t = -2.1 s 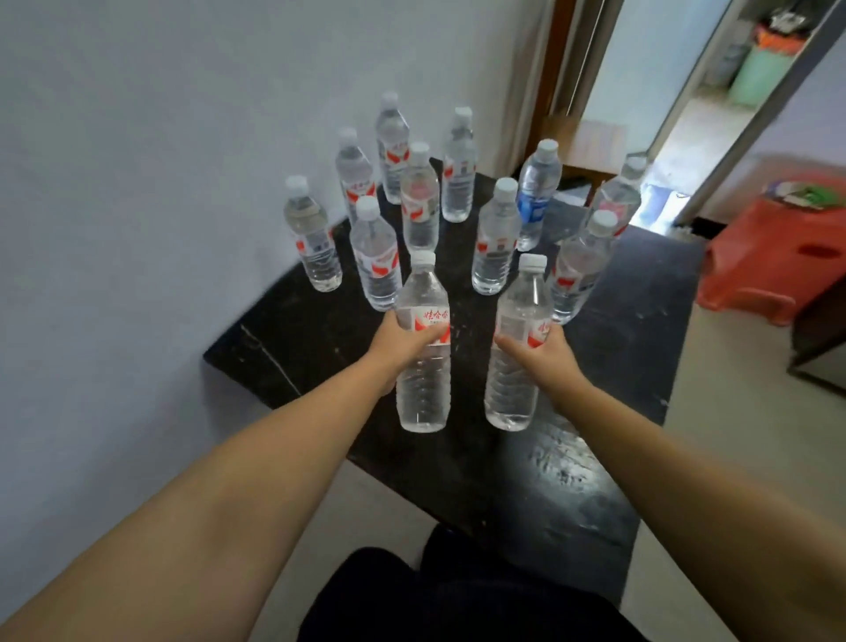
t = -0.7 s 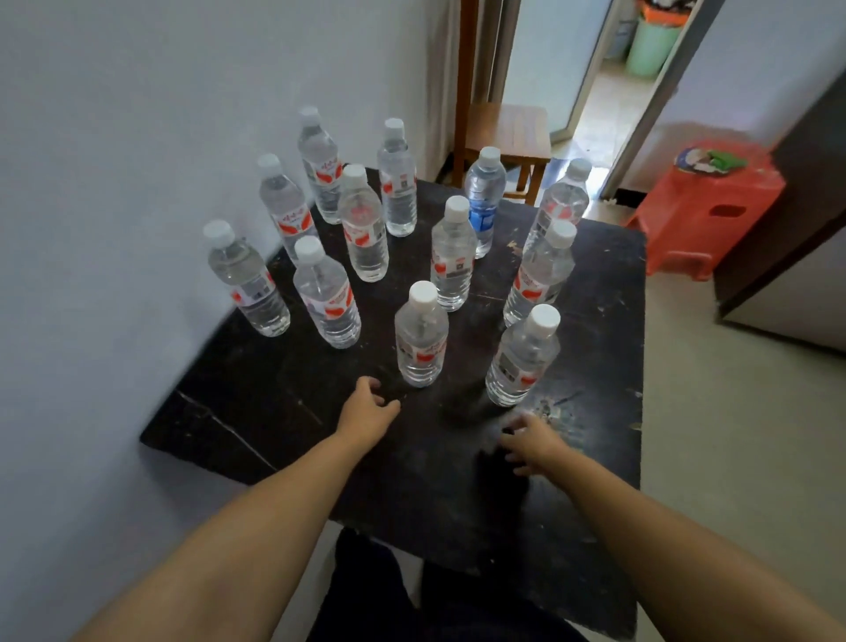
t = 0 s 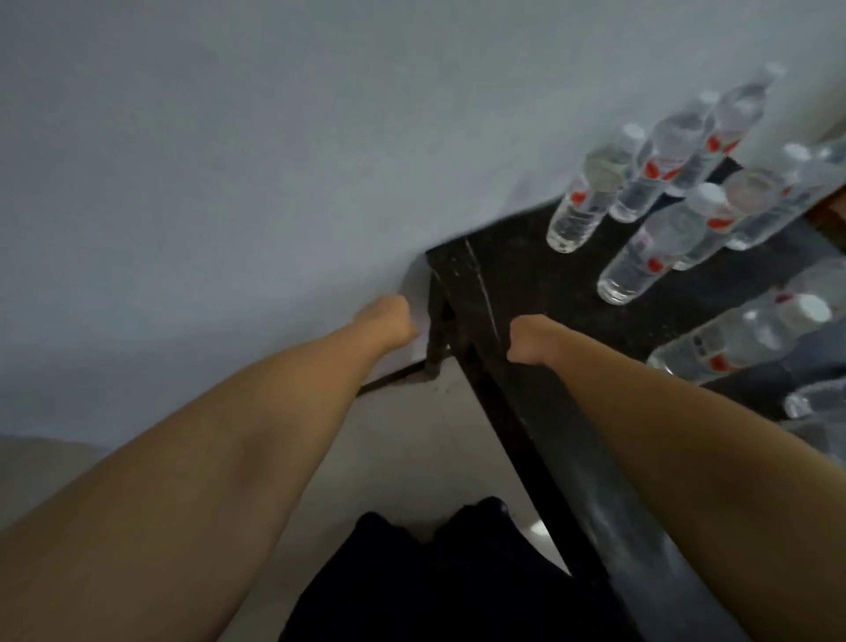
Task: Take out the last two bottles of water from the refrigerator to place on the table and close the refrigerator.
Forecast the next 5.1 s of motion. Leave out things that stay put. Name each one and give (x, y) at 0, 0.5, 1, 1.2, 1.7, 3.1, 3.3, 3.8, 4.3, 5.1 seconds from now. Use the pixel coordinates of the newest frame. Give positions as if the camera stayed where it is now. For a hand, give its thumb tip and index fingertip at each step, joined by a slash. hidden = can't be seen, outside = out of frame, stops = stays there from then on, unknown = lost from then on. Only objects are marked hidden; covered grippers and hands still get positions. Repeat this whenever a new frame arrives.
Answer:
left hand: (416, 328)/(401, 322) (224, 378)/(203, 389) (135, 548)/(136, 565) outside outside unknown
right hand: (511, 352)/(513, 348) (334, 337)/(342, 337) (197, 420)/(201, 413) (159, 497)/(162, 489) outside unknown

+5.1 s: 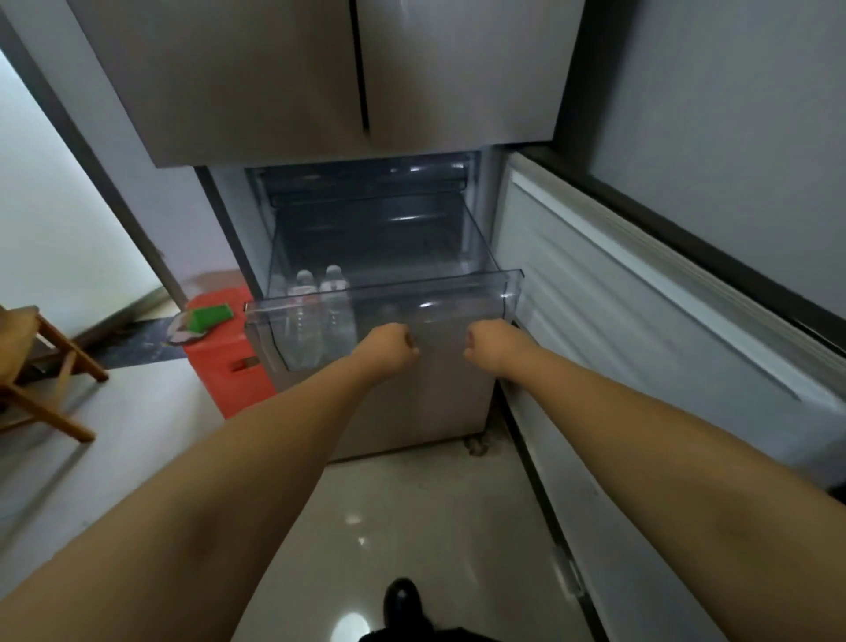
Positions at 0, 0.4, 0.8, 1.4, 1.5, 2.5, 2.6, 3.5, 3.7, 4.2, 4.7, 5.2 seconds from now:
clear water bottle with red and white label: (303, 319) (303, 319) (303, 319) (312, 312) (317, 311) (340, 279) (345, 266) (413, 264) (455, 310) (544, 549) outside outside
clear water bottle with red and white label: (337, 312) (337, 312) (337, 312) (356, 310) (360, 310) (387, 271) (394, 262) (496, 298) (533, 357) outside outside outside
left hand: (415, 349)/(407, 353) (328, 269)/(325, 273) (313, 284)/(305, 282) (331, 305)/(307, 298) (333, 314)/(294, 290) (346, 259)/(350, 272) (351, 250)/(358, 259) (429, 236)/(439, 266) (479, 290)/(481, 314) (581, 558)/(576, 558) outside outside
right hand: (466, 349)/(474, 351) (385, 255)/(386, 259) (324, 284)/(337, 296) (334, 288)/(353, 284) (337, 287)/(358, 279) (376, 244)/(376, 256) (381, 234)/(381, 246) (483, 260)/(487, 269) (515, 319)/(529, 325) (608, 603)/(617, 614) outside outside

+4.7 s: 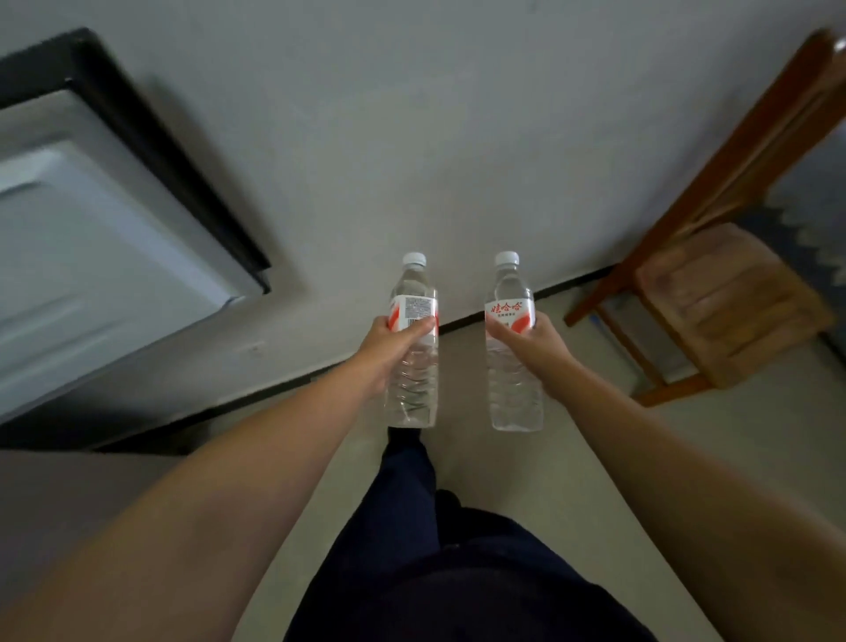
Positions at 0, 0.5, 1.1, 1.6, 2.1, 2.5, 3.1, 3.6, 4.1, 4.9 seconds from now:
clear water bottle with red and white label: (412, 344) (516, 233) (677, 278) outside outside outside outside outside hidden hidden
clear water bottle with red and white label: (513, 345) (604, 297) (744, 376) outside outside outside outside outside hidden hidden
left hand: (433, 318)/(415, 323) (559, 217)/(529, 225) (732, 286)/(690, 271) outside outside outside outside outside unknown
right hand: (481, 321)/(502, 323) (596, 259)/(615, 278) (754, 336)/(759, 366) outside outside outside outside outside unknown

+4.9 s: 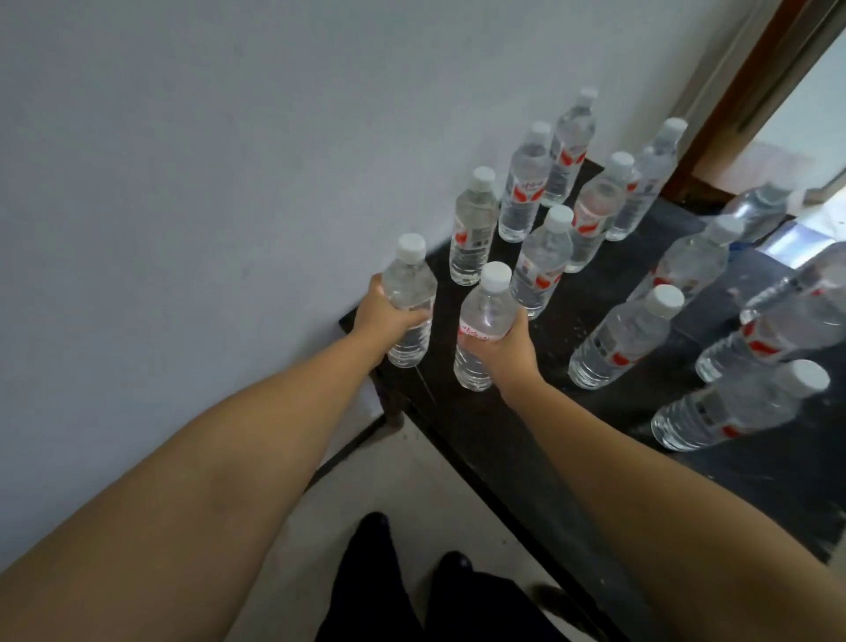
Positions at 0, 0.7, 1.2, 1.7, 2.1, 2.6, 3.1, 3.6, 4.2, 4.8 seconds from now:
clear water bottle with red and white label: (408, 302) (398, 283) (401, 284) (399, 286) (399, 286) (399, 286) hidden hidden hidden hidden
left hand: (432, 312)/(398, 281) (415, 302)/(389, 266) (410, 317)/(381, 278) (412, 365)/(391, 329) (401, 454)/(394, 461) (223, 622)/(219, 605) outside outside outside outside
right hand: (459, 335)/(498, 302) (447, 337)/(491, 304) (442, 351)/(499, 319) (475, 408)/(511, 380) (456, 451)/(460, 443) (322, 540)/(331, 519) outside outside outside unknown

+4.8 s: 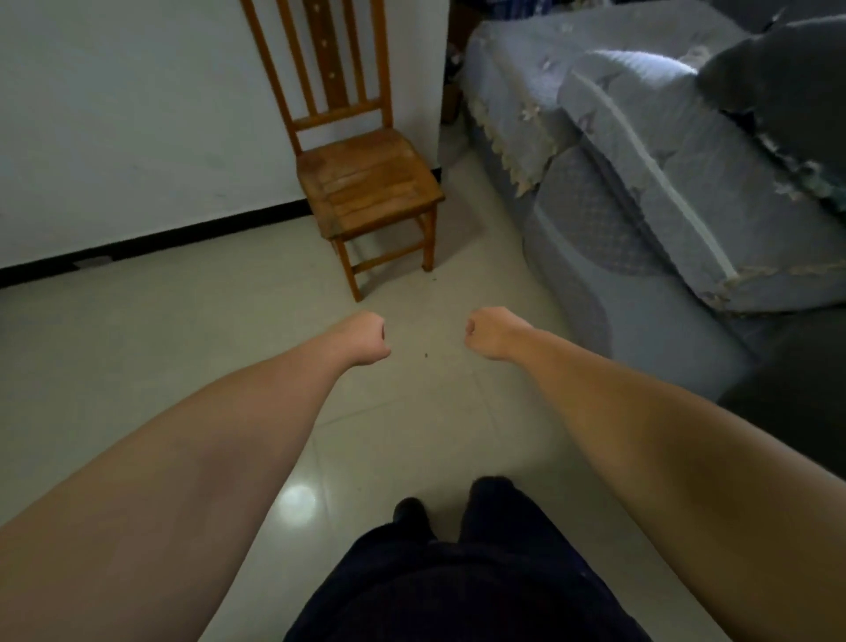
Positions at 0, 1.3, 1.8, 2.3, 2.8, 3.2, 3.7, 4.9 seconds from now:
left hand: (385, 346)/(377, 347) (41, 249)/(39, 261) outside outside outside outside outside outside
right hand: (466, 330)/(473, 335) (124, 191)/(125, 184) outside outside outside outside outside outside

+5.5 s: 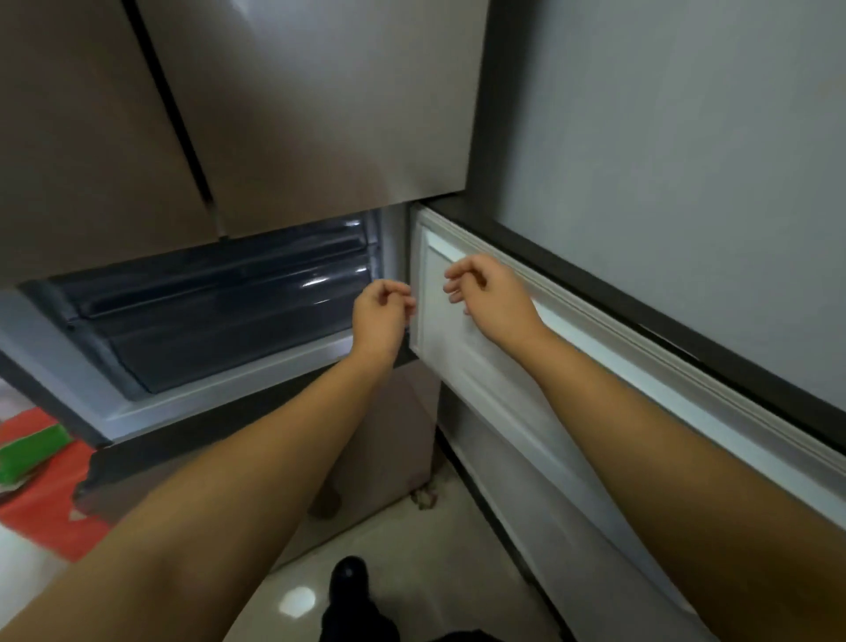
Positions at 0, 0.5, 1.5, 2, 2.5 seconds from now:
refrigerator door with white inner lining: (621, 397) (632, 433) (206, 492) (225, 367) (260, 334)
left hand: (394, 299)/(410, 294) (646, 302)/(637, 313) (34, 494)/(83, 407) (77, 440)/(80, 364) (81, 413)/(78, 336)
right hand: (464, 274)/(445, 278) (839, 394)/(818, 421) (179, 479)/(205, 413) (247, 376)/(228, 322) (259, 362)/(226, 312)

